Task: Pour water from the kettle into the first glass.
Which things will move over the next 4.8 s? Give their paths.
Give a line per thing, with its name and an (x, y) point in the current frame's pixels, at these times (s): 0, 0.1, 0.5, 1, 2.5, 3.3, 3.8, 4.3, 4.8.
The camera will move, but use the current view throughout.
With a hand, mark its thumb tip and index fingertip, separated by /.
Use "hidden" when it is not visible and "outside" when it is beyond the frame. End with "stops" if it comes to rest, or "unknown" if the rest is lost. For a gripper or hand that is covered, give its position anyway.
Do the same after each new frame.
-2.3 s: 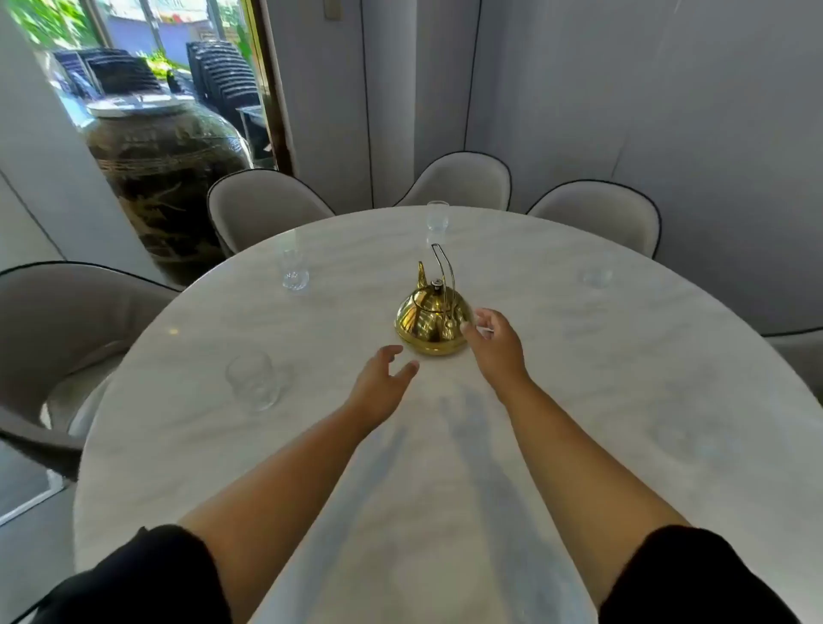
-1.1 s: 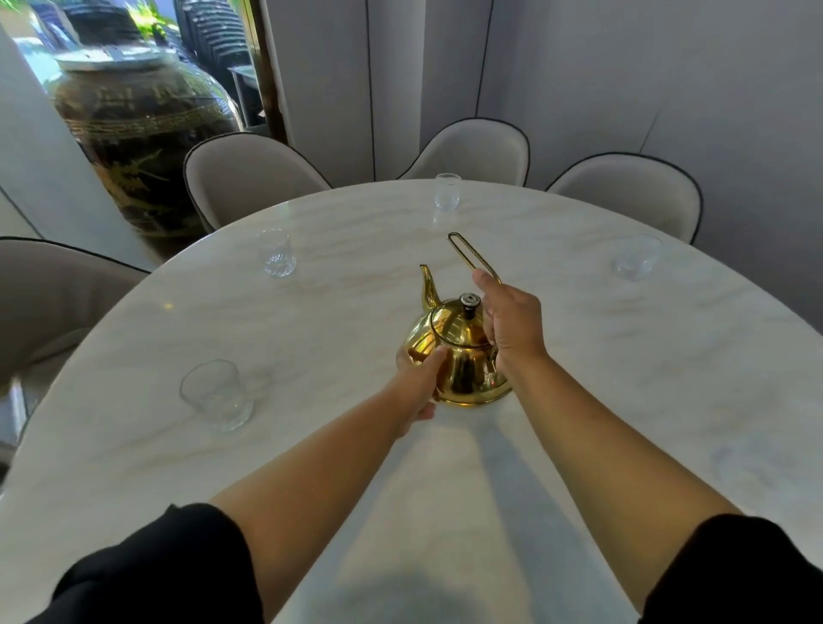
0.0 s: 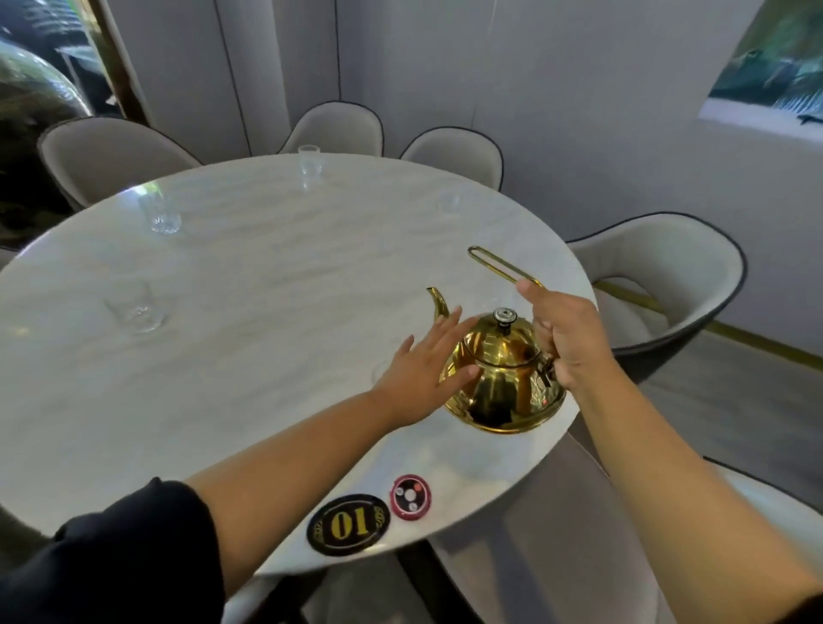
golden kettle: (499, 373) (508, 387) (507, 410) (506, 417) stops
left hand: (478, 364)/(477, 314) (487, 378)/(485, 329) (486, 422)/(485, 369) (483, 449)/(485, 389) (484, 451)/(485, 390) (483, 447)/(484, 387) (484, 448)/(484, 387) (483, 447)/(484, 388) (494, 446)/(494, 390)
right hand: (520, 281)/(556, 331) (524, 297)/(559, 340) (507, 327)/(547, 357) (477, 333)/(516, 360) (458, 331)/(488, 355) (454, 330)/(487, 355) (454, 331)/(488, 354) (457, 331)/(497, 355) (493, 336)/(533, 364)

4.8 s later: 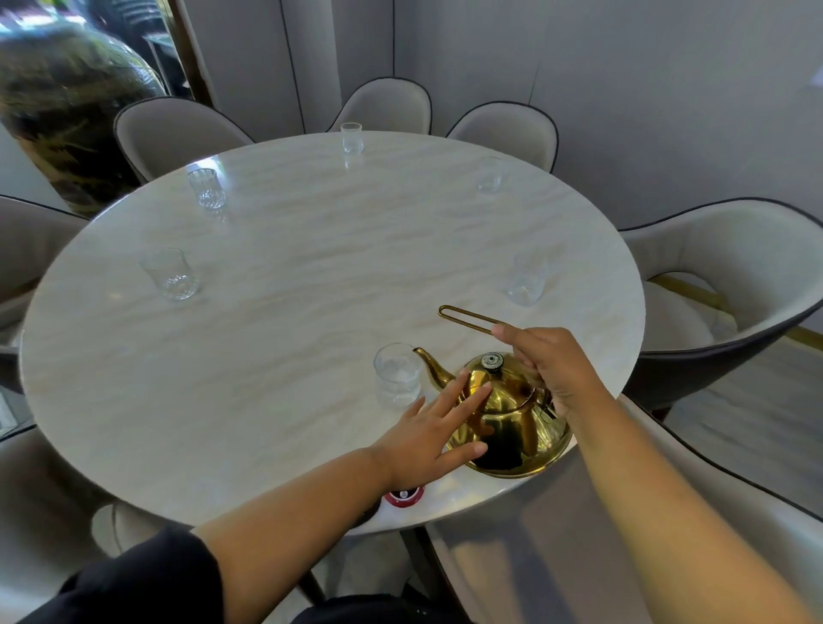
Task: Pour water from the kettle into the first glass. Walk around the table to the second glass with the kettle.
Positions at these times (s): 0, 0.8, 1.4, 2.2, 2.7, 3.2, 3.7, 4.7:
golden kettle: (504, 416) (539, 523) outside hidden outside outside outside (724, 228)
left hand: (486, 443)/(492, 383) (523, 541)/(537, 464) outside outside outside outside outside (713, 248)/(688, 225)
right hand: (492, 325)/(533, 360) (602, 422)/(620, 505) outside unknown

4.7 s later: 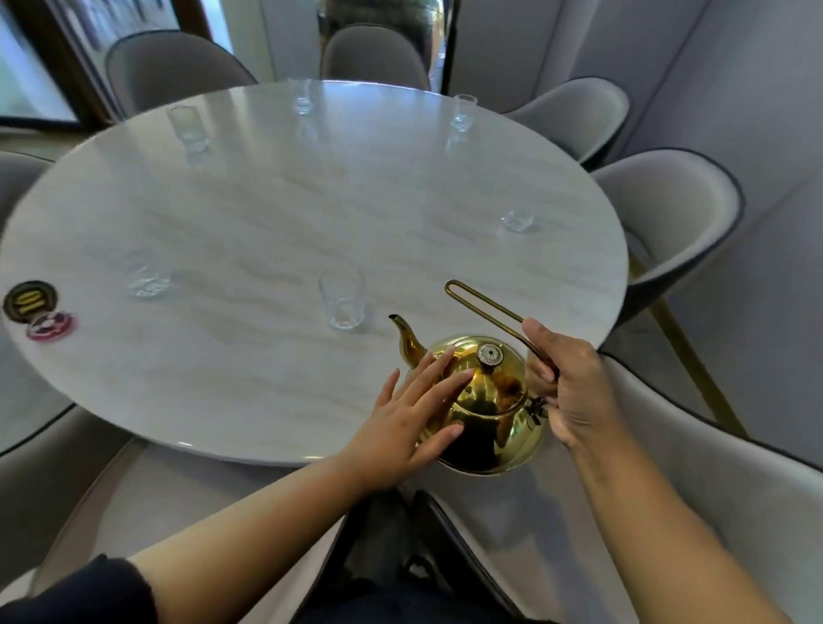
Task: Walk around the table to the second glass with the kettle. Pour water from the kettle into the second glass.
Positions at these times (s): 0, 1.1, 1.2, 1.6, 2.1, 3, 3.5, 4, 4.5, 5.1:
golden kettle: (482, 407) (429, 311) (428, 310) (429, 307) (431, 304) (432, 300) (431, 300) (430, 299) (431, 299) (426, 309)
left hand: (463, 423)/(470, 367) (410, 341)/(408, 287) stops
right hand: (526, 320)/(554, 374) (418, 224)/(434, 253) (414, 223)/(430, 253) (402, 220)/(421, 250) (398, 216)/(416, 246) (390, 212)/(411, 243) (388, 211)/(408, 243) (384, 211)/(405, 242) (383, 211)/(405, 244) (415, 223)/(432, 253)

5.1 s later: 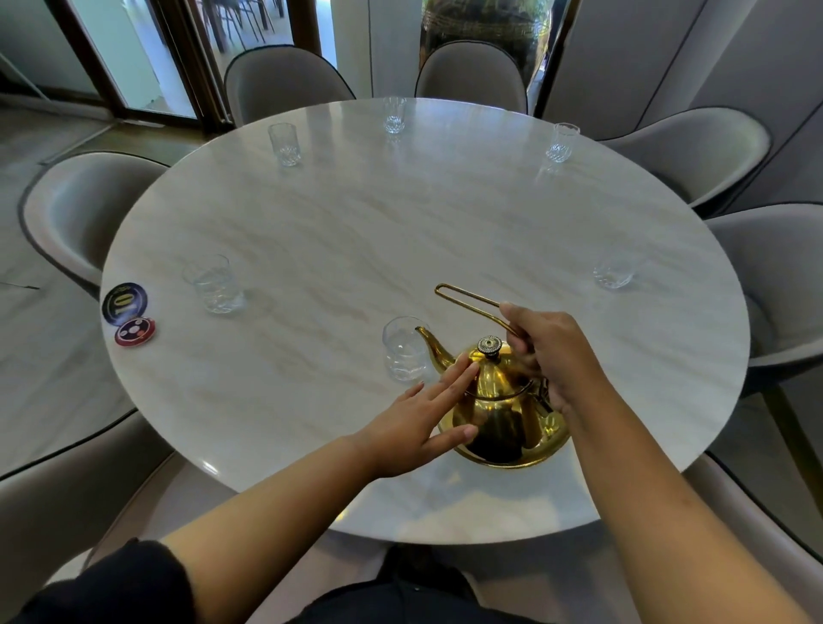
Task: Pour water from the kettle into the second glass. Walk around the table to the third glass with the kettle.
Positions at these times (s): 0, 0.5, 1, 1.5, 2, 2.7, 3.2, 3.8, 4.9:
golden kettle: (500, 404) (517, 453) outside outside hidden hidden hidden outside outside
left hand: (474, 427)/(478, 361) (500, 467)/(496, 401) outside/(581, 578) outside unknown
right hand: (502, 302)/(519, 344) (557, 368)/(572, 432) (689, 567)/outside unknown

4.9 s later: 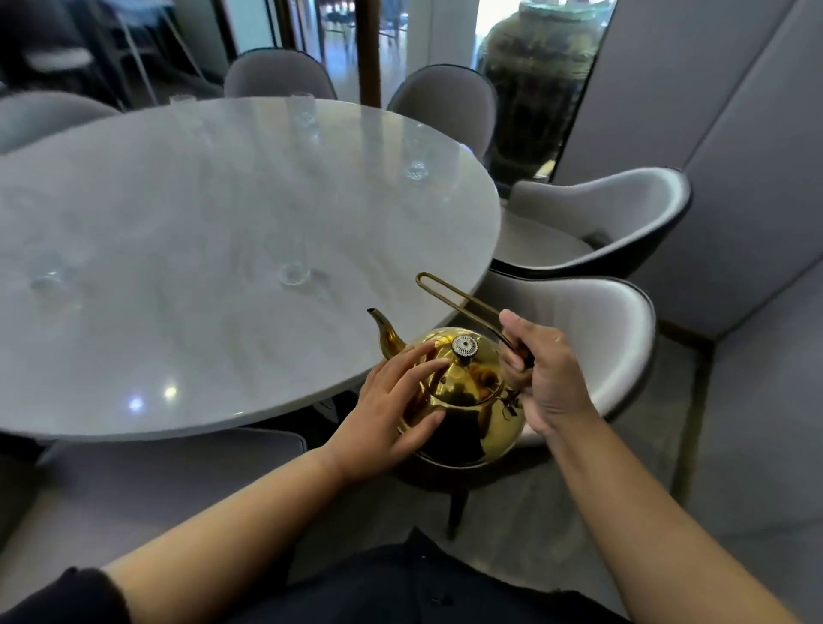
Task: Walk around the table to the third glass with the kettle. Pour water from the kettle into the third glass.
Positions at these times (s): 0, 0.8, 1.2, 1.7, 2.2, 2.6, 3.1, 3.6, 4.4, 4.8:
golden kettle: (459, 398) (365, 246) (353, 234) (345, 231) (341, 227) (342, 224) stops
left hand: (445, 409)/(447, 353) (356, 277)/(358, 231) (341, 270)/(342, 222) (331, 268)/(331, 221) (329, 263)/(327, 218) (329, 259)/(327, 215) stops
right hand: (503, 312)/(521, 360) (378, 182)/(394, 208) (344, 169)/(362, 190) (312, 165)/(335, 184) (300, 162)/(321, 180) (297, 159)/(320, 177) stops

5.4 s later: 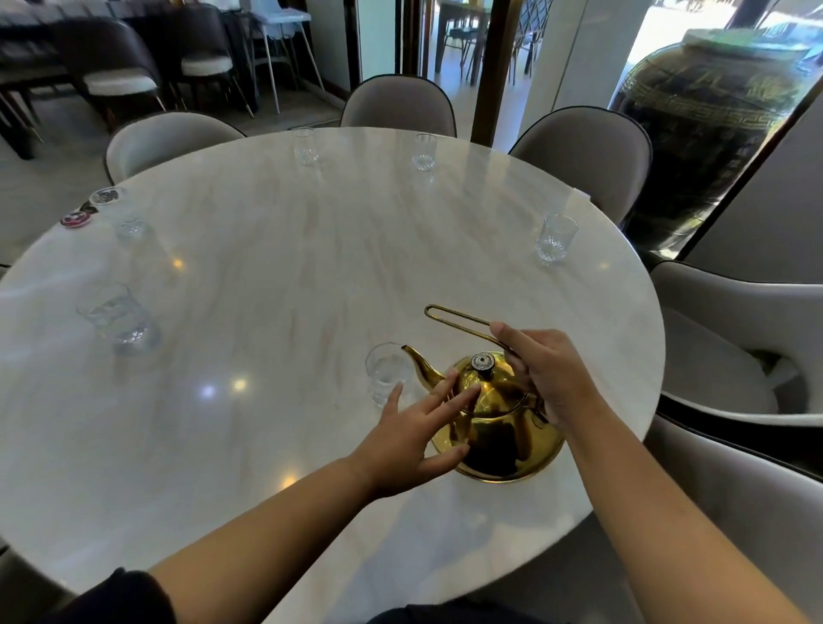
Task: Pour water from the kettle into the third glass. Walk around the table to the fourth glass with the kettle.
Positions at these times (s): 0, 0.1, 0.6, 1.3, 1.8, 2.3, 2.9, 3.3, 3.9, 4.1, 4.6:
golden kettle: (494, 418) (496, 420) (561, 486) outside outside hidden outside outside outside outside outside
left hand: (470, 447)/(479, 384) (474, 449)/(484, 386) (541, 507)/(545, 444) outside outside outside outside outside outside outside outside
right hand: (489, 320)/(522, 365) (503, 330)/(535, 377) (598, 401)/(633, 467) outside unknown

